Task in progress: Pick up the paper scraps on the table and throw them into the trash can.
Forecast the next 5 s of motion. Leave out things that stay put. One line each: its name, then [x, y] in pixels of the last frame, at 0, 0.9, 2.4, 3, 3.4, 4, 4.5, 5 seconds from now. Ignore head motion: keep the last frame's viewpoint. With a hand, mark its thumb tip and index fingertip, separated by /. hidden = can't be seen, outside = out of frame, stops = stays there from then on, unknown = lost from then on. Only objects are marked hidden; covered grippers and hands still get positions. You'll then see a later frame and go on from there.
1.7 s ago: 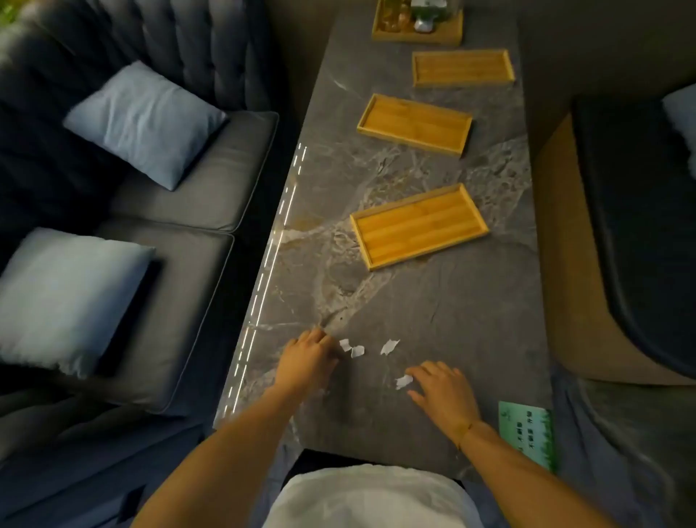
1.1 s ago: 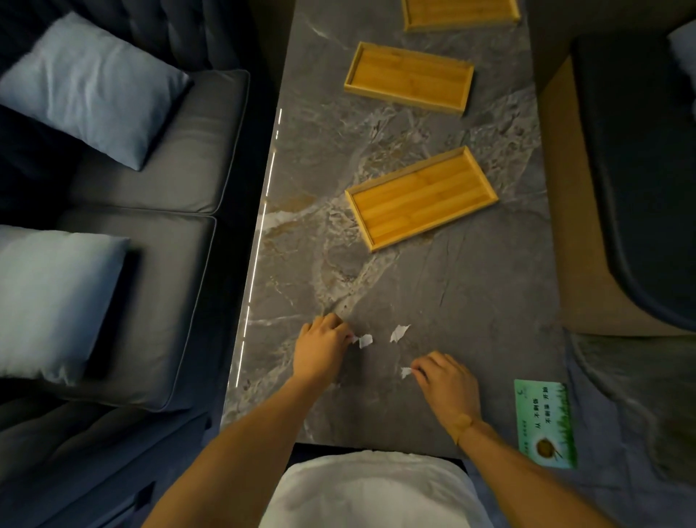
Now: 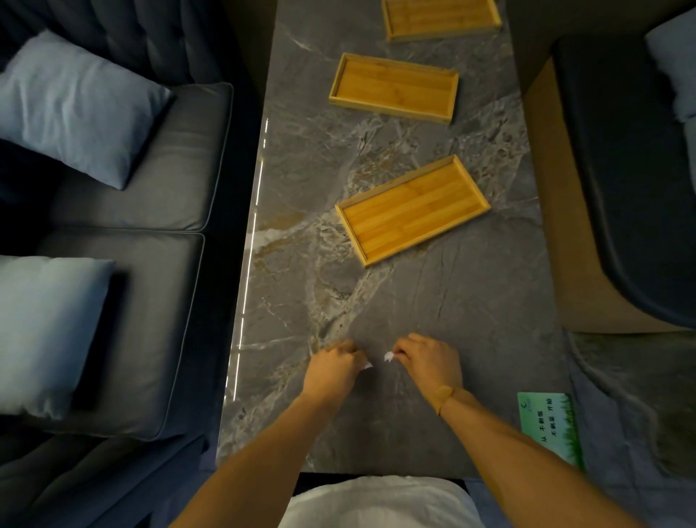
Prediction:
small white paper scraps: [367, 365] [471, 382] outside outside outside outside outside outside
white paper scrap: [389, 356] [551, 427] outside outside outside hidden hidden outside
white paper scrap: hidden [585, 463] outside outside outside hidden hidden outside
left hand: [365, 363]/[367, 355] [474, 382]/[464, 383] outside outside outside outside outside outside
right hand: [394, 351]/[398, 350] [552, 433]/[561, 444] outside outside outside unknown

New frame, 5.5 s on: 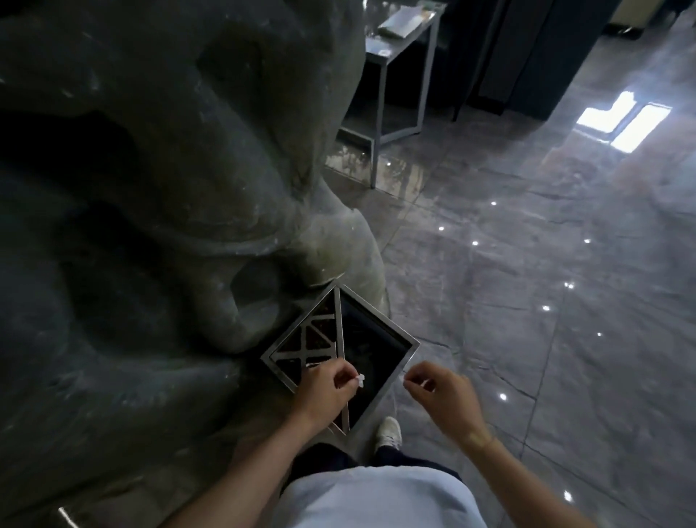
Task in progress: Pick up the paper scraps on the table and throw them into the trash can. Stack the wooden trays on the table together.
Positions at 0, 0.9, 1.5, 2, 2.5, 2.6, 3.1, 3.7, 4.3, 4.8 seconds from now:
small white paper scraps: [360, 380] [357, 365] hidden hidden hidden hidden hidden hidden hidden hidden
white paper scrap: [405, 377] [371, 363] hidden hidden hidden hidden hidden hidden hidden hidden
left hand: [360, 378]/[358, 380] [356, 363]/[353, 368] [339, 376]/[338, 368] [311, 387]/[304, 371] [243, 483]/[222, 458] outside/[197, 506] outside outside outside outside
right hand: [405, 383]/[406, 381] [377, 359]/[378, 361] [384, 365]/[380, 359] [370, 370]/[372, 364] [319, 411]/[307, 386] [301, 435]/[290, 411] outside outside outside outside

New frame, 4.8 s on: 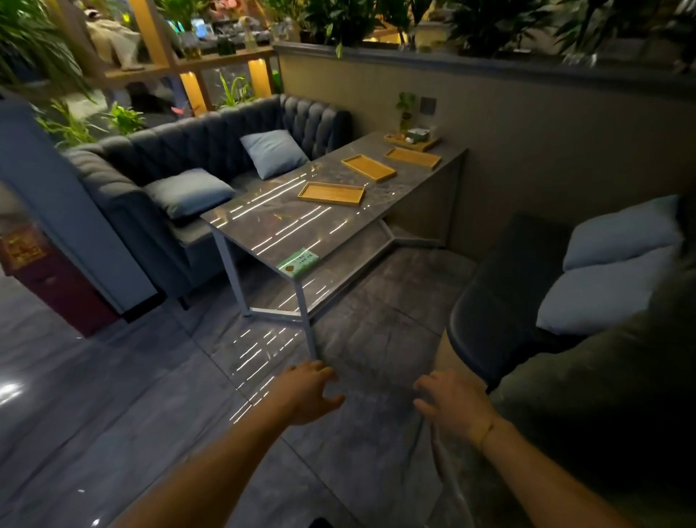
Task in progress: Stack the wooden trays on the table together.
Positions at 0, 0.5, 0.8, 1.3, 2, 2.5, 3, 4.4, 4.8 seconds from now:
rectangular wooden tray: [332, 194] [332, 194] [332, 194] [332, 194] [332, 194] [332, 194] [332, 194] [323, 195] [310, 201]
left hand: [344, 396]/[337, 375] [331, 298]/[327, 291] [318, 263]/[316, 258] [330, 236]/[328, 233] [350, 206]/[343, 209] [345, 199]/[337, 201] [344, 199]/[335, 200] [341, 209]/[326, 203] [323, 217]/[311, 209]
right hand: [413, 397]/[416, 384] [383, 298]/[388, 293] [366, 266]/[370, 263] [371, 237]/[374, 236] [390, 197]/[390, 197] [378, 187]/[376, 187] [366, 191]/[360, 187] [357, 201]/[344, 199] [339, 207]/[327, 204]

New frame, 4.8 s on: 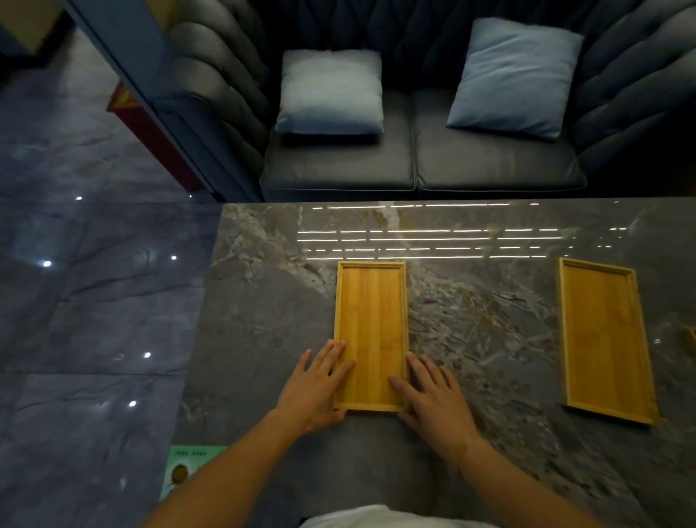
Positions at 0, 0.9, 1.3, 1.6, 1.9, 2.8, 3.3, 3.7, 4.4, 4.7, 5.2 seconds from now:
rectangular wooden tray: [606, 339] [606, 339] [606, 339] [606, 339] [607, 340] [612, 350] [496, 338] [391, 334] [371, 331] stops
left hand: [346, 408]/[353, 356] [383, 404]/[377, 368] [486, 384]/[473, 353] [554, 383]/[540, 344] [585, 383]/[553, 341] [563, 405]/[554, 353] [443, 398]/[438, 340] [348, 390]/[346, 337] [337, 379]/[338, 335] [338, 376]/[329, 334] [349, 378]/[339, 341]
right hand: [399, 411]/[392, 372] [441, 408]/[438, 385] [596, 408]/[592, 392] [665, 402]/[665, 384] [646, 398]/[652, 360] [669, 420]/[668, 367] [539, 412]/[544, 349] [424, 391]/[428, 339] [404, 372]/[407, 327] [403, 376]/[410, 331] [397, 379]/[398, 345]

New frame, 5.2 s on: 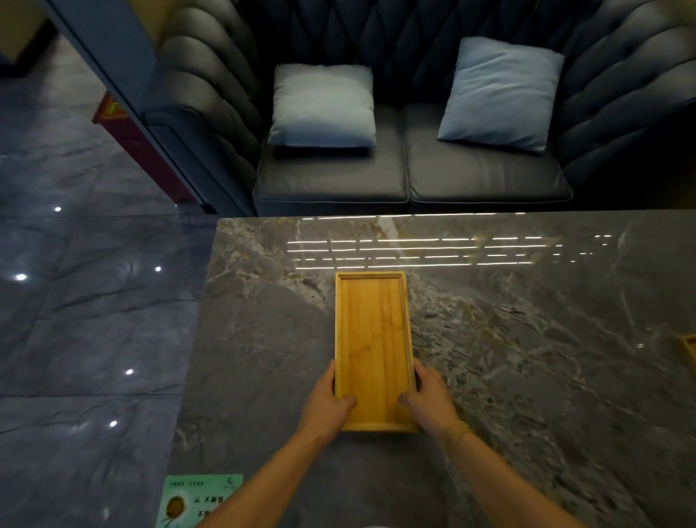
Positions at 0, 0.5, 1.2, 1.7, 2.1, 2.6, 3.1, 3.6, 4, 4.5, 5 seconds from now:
rectangular wooden tray: [691, 348] [691, 348] [691, 348] [691, 348] [691, 348] [691, 348] [691, 348] [691, 348] [691, 348] [691, 348] [685, 406]
left hand: [353, 398]/[341, 359] [356, 310]/[346, 271] [367, 289]/[375, 270] [361, 298]/[370, 272] [362, 299]/[370, 272] [375, 350]/[367, 319] [521, 461]/[512, 417] outside outside outside outside
right hand: [402, 397]/[401, 362] [387, 457]/[374, 385] [386, 429]/[367, 397] [382, 430]/[364, 400] [386, 439]/[367, 403] [403, 401]/[403, 376] [631, 486]/[621, 451] outside outside outside outside

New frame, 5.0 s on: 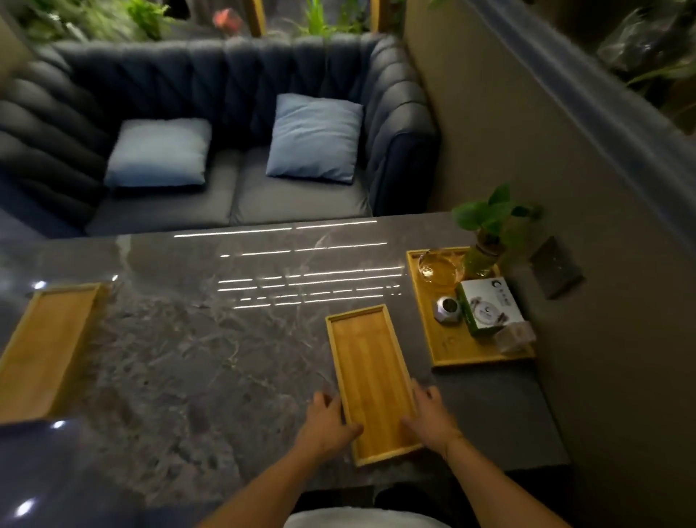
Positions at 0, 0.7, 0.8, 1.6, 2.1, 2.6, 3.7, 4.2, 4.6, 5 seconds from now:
rectangular wooden tray: [373, 382] [319, 384] [291, 392] [42, 510] [14, 469] [47, 396] [93, 358] [87, 359] stops
left hand: [364, 423]/[343, 393] [286, 451]/[276, 423] [255, 469]/[245, 437] outside outside outside outside/[6, 350] outside/[13, 353] outside [56, 303]/[75, 278]
right hand: [401, 417]/[414, 380] [361, 434]/[353, 382] [332, 445]/[323, 384] outside outside [17, 419]/[21, 379] [46, 374]/[81, 345] [16, 386]/[51, 354] [3, 391]/[70, 339] outside

